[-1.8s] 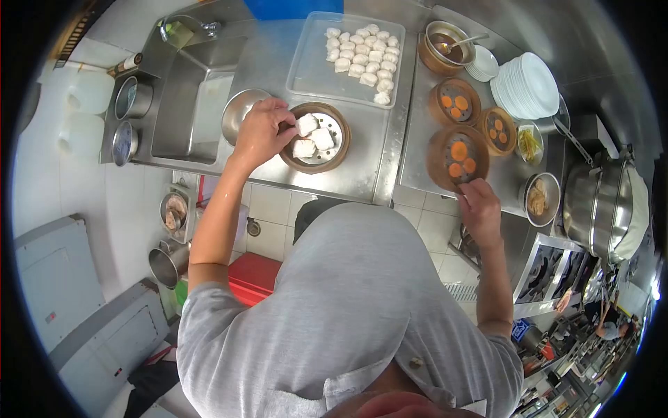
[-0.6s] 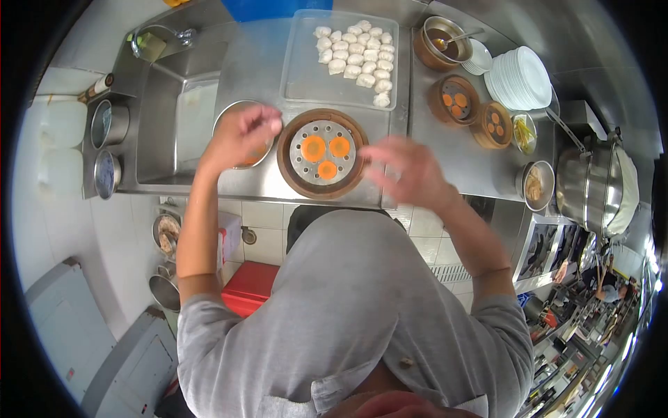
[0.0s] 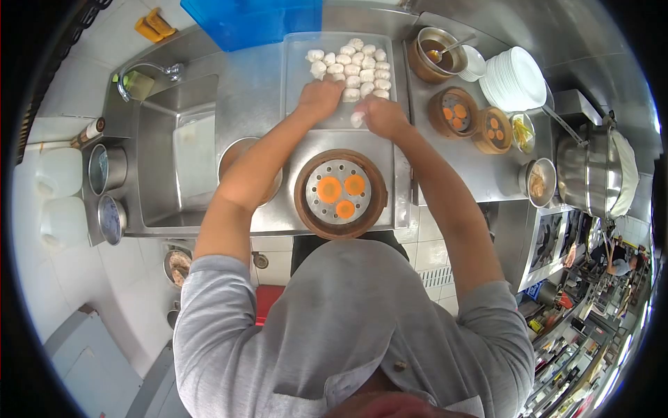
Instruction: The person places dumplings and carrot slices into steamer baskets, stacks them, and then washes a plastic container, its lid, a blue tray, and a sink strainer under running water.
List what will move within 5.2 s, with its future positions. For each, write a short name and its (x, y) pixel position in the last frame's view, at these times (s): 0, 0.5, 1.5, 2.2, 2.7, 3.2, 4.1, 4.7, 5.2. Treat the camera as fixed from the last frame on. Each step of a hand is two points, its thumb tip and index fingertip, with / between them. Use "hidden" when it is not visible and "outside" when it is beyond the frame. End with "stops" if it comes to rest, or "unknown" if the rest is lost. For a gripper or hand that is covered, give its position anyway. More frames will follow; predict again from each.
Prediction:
brown bamboo steamer basket: (454, 112) (454, 112) (454, 112) (454, 112) (454, 112) (454, 112) (455, 113) (360, 192) (338, 198)
white dumpling: (358, 119) (349, 112) (356, 187) (355, 185) (355, 185) (355, 185) (355, 185) hidden hidden
white dumpling: (337, 78) (336, 104) (333, 193) (328, 192) (328, 192) (328, 192) (328, 192) hidden hidden
white dumpling: (381, 94) (381, 94) (381, 94) (379, 105) (378, 104) (340, 221) (354, 220) hidden hidden
left hand: (333, 99)/(335, 90) (332, 108)/(325, 96) (329, 208)/(338, 173) (284, 206)/(268, 172) (288, 220)/(270, 189) (321, 232)/(308, 200) (296, 202)/(289, 180) (287, 211)/(293, 169) (296, 206)/(291, 176)
right hand: (367, 117)/(359, 112) (351, 119)/(358, 109) (370, 202)/(352, 171) (377, 124)/(389, 114) (376, 122)/(374, 101) (356, 222)/(339, 223) (457, 141)/(464, 129) (422, 233)/(415, 219) (402, 232)/(389, 218)

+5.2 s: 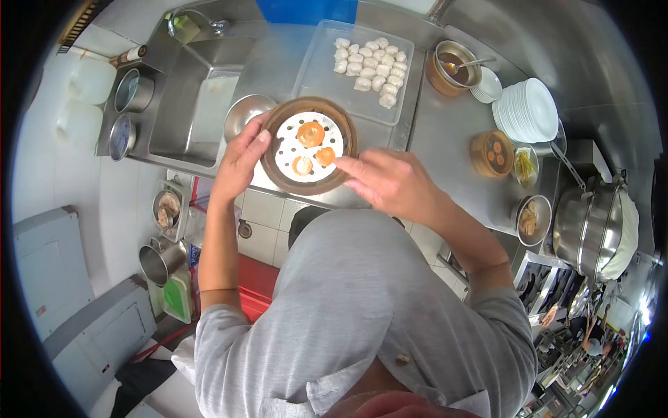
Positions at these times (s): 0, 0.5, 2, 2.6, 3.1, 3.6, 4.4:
white dumpling: (362, 85) (362, 85) (269, 71) (309, 136) (303, 132) stops
white dumpling: (387, 100) (387, 98) (383, 104) (322, 155) stops
white dumpling: hidden hidden (382, 86) (382, 86) (382, 86) (372, 85) (289, 178)
left hand: (267, 133)/(276, 116) (341, 81)/(344, 68) (267, 85)/(274, 53) (287, 143)/(309, 121) (252, 130)/(261, 92) (232, 157)/(227, 121) (295, 188)/(276, 164)
right hand: (356, 189)/(342, 164) (395, 105)/(397, 99) (377, 114)/(385, 86) (325, 171)/(326, 146) (392, 97)/(395, 87) (374, 86)/(384, 81) (318, 142)/(324, 131)

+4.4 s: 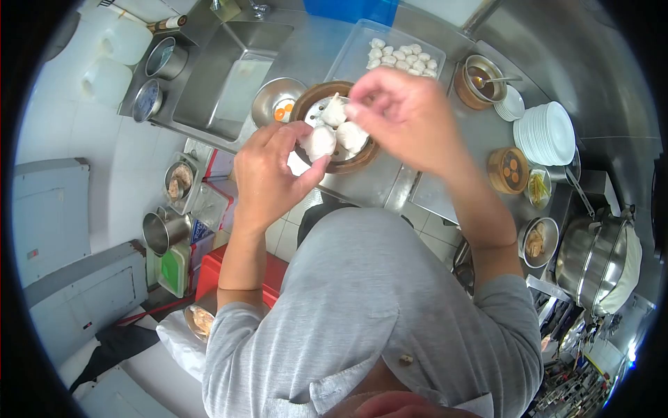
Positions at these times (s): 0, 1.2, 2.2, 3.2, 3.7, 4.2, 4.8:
light bamboo steamer basket: (508, 169) (456, 114) (337, 119) stops
left hand: (321, 159)/(306, 132) (293, 134)/(290, 93) (284, 109)/(294, 87) (310, 185)/(342, 74) (308, 183)/(338, 74) (277, 61)/(285, 28) (374, 71)/(374, 56)
right hand: (353, 113)/(359, 105) (477, 173)/(482, 156) (382, 170)/(371, 141) (356, 188)/(360, 192) (350, 184)/(352, 185) (386, 282)/(385, 280) (435, 149)/(441, 145)

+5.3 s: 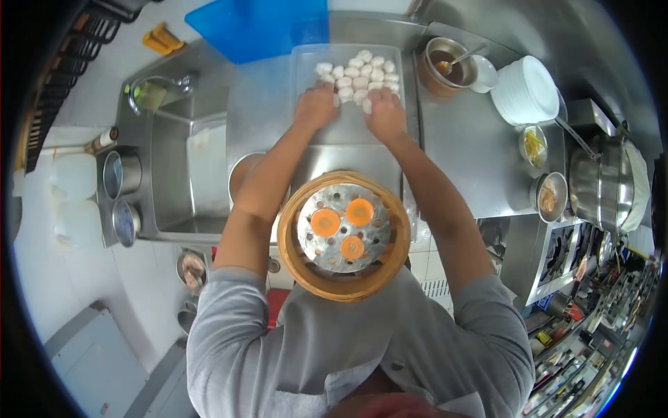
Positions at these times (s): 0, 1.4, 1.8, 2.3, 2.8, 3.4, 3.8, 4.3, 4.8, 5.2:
brown bamboo steamer basket: hidden hidden hidden hidden hidden hidden hidden hidden (463, 174) (509, 133)
brown bamboo steamer basket: hidden hidden hidden hidden hidden hidden hidden hidden (493, 180) (538, 131)
brown bamboo steamer basket: hidden hidden hidden hidden hidden hidden hidden hidden (514, 177) (554, 125)
light bamboo steamer basket: (343, 236) (343, 236) (343, 236) (343, 236) (343, 236) (343, 236) (344, 194) (331, 190) (509, 121) (553, 95)
white dumpling: (335, 100) (324, 227) (317, 225) (317, 225) (317, 225) (317, 225) (318, 169) (291, 161) (472, 68) (528, 57)
white dumpling: (367, 106) (361, 221) (359, 216) (359, 216) (359, 216) (359, 216) (362, 161) (337, 150) (507, 79) (546, 69)
white dumpling: hidden hidden (392, 102) (394, 136) (392, 264) (326, 315) (350, 210) (324, 196) (491, 114) (539, 87)
left hand: (331, 107)/(328, 91) (315, 259)/(321, 218) (256, 259)/(229, 219) (199, 253)/(183, 233) (265, 300)/(248, 268) (260, 282)/(245, 238) (299, 217)/(306, 205) (313, 210)/(322, 198) (437, 129)/(438, 139) (500, 87)/(485, 105)
right hand: (369, 113)/(375, 98) (374, 238)/(364, 220) (409, 95)/(408, 87) (391, 114)/(390, 103) (410, 247)/(410, 216) (366, 280)/(355, 276) (408, 189)/(386, 179) (404, 189)/(372, 183) (528, 155)/(487, 138) (554, 125)/(518, 114)

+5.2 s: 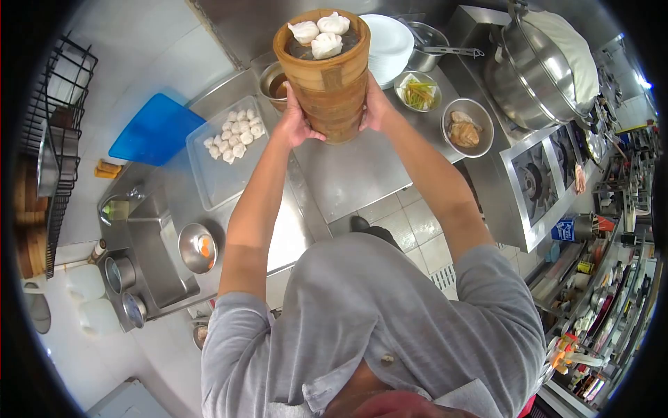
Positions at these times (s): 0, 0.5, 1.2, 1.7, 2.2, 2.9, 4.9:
brown bamboo steamer basket: (332, 104) (337, 85) stops
brown bamboo steamer basket: (329, 86) (336, 66) stops
brown bamboo steamer basket: (326, 68) (333, 49) stops
light bamboo steamer basket: (322, 44) (336, 29) stops
white dumpling: (304, 31) (333, 14) hidden hidden hidden hidden hidden
white dumpling: (334, 23) (361, 10) hidden hidden hidden hidden hidden
white dumpling: (327, 45) (354, 27) hidden hidden hidden hidden hidden
dark bamboo steamer basket: hidden hidden (33, 198) hidden hidden (211, 231) (263, 216)
left hand: (285, 80)/(316, 95) (290, 89)/(303, 97) unknown
right hand: (366, 62)/(347, 80) (374, 70)/(355, 84) (252, 206)/(253, 198) (284, 223)/(289, 212) (263, 212)/(267, 201) (304, 219)/(310, 213) unknown

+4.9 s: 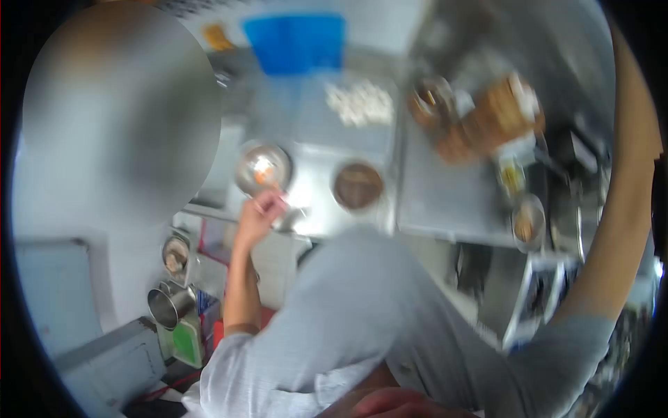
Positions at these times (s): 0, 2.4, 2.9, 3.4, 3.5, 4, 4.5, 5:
left hand: (282, 205)/(283, 198) (414, 211)/(416, 198) (353, 212)/(354, 196) (301, 201)/(299, 191) (301, 199)/(300, 189) (249, 178)/(247, 171) (264, 178)/(261, 172) (271, 180)/(267, 174)

